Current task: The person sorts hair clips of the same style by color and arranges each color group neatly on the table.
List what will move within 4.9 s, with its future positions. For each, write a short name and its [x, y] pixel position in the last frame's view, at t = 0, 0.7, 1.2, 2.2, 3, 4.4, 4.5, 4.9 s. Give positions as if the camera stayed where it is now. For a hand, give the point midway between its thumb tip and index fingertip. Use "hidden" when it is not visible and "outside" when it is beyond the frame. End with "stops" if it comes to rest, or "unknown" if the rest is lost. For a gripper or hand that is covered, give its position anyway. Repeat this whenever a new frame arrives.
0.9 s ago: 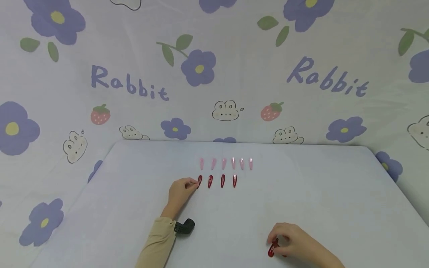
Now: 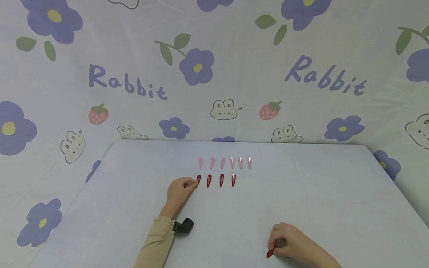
red snap hair clip: [271, 252] [272, 238] [265, 228] [246, 186] [243, 179] stops
right hand: [269, 240] [268, 226] [261, 217] [249, 181] [246, 175] [247, 173] [247, 173] [254, 175]

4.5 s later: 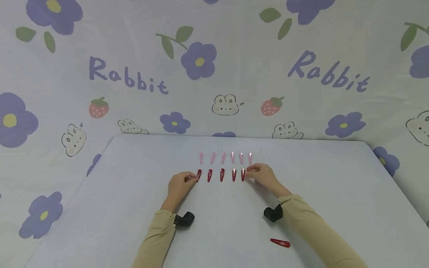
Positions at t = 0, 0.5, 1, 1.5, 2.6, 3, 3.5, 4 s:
right hand: [247, 169] [254, 172] [268, 188] [281, 213] [283, 234] [283, 234] [281, 233] [283, 229]

